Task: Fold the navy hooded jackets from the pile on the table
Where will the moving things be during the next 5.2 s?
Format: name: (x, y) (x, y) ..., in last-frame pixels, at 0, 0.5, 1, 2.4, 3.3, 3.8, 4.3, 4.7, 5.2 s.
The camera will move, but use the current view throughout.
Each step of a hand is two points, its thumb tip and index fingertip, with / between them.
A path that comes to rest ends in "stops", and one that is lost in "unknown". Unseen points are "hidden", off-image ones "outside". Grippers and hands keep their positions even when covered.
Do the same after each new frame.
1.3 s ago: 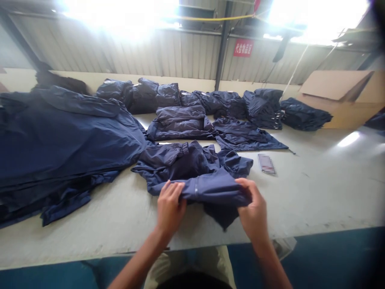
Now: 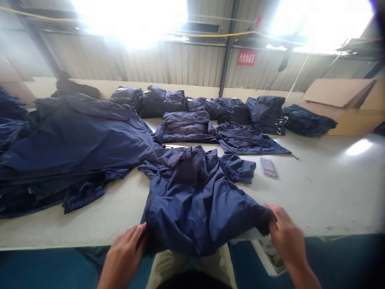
navy hooded jacket: (199, 201) (194, 208) (194, 205) (189, 185) (190, 203) (188, 190) (190, 180) (189, 188) (191, 191)
left hand: (143, 236)/(147, 226) (110, 216)/(118, 214) (172, 188)/(179, 179) (126, 128)/(125, 121) (166, 168)/(169, 168) (173, 154)/(178, 151) unknown
right hand: (272, 216)/(265, 205) (270, 244)/(261, 229) (227, 204)/(223, 192) (215, 157)/(216, 151) (215, 173)/(213, 177) (201, 152)/(200, 153) (204, 129)/(205, 125) (208, 170)/(209, 163) (206, 159)/(205, 152)

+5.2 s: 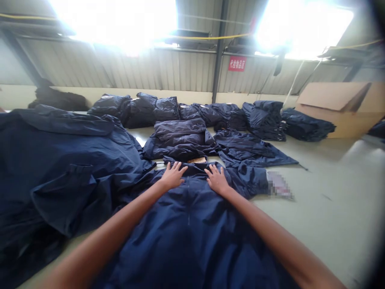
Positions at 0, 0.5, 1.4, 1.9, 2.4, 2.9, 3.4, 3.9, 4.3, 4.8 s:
navy hooded jacket: (189, 225) (189, 207) (189, 212) (186, 207) (186, 208) (187, 206) (188, 209) (188, 213) (189, 221) (189, 220)
left hand: (183, 180)/(186, 167) (189, 176)/(190, 173) (192, 177)/(191, 170) (190, 175)/(190, 171) (186, 167)/(185, 164) (187, 166)/(187, 170) (185, 168)/(185, 170) (185, 168)/(188, 165) stops
right hand: (206, 178)/(204, 169) (195, 173)/(193, 172) (192, 162)/(188, 160) (192, 166)/(193, 162) (191, 166)/(190, 164) (190, 165)/(191, 169) (192, 166)/(192, 168) (191, 167)/(189, 163) stops

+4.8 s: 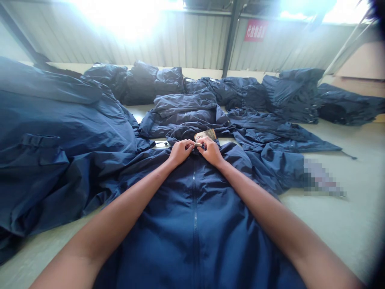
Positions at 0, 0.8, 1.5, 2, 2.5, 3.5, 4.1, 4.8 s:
navy hooded jacket: (196, 213) (195, 211) (196, 211) (195, 211) (196, 211) (196, 213) (196, 210) (196, 203)
right hand: (198, 146)/(197, 143) (199, 147)/(196, 146) (199, 145)/(196, 144) (199, 146)/(196, 145) (200, 144)/(197, 140) (199, 143)/(197, 144) (202, 142)/(198, 139) (222, 142)/(220, 139)

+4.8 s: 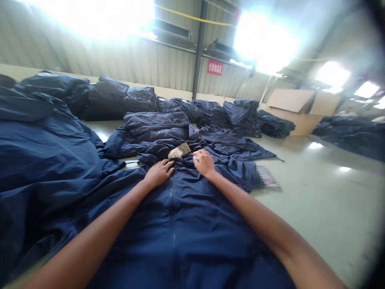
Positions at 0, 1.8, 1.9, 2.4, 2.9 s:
navy hooded jacket: (174, 225) (187, 210) (185, 210) (184, 222) (182, 227)
left hand: (174, 169)/(174, 162) (215, 206)/(220, 191) (215, 206)/(219, 192) (208, 166)/(217, 169) (169, 136)/(174, 130)
right hand: (195, 158)/(194, 155) (316, 129)/(318, 135) (306, 137)/(309, 141) (233, 156)/(225, 153) (231, 247)/(220, 219)

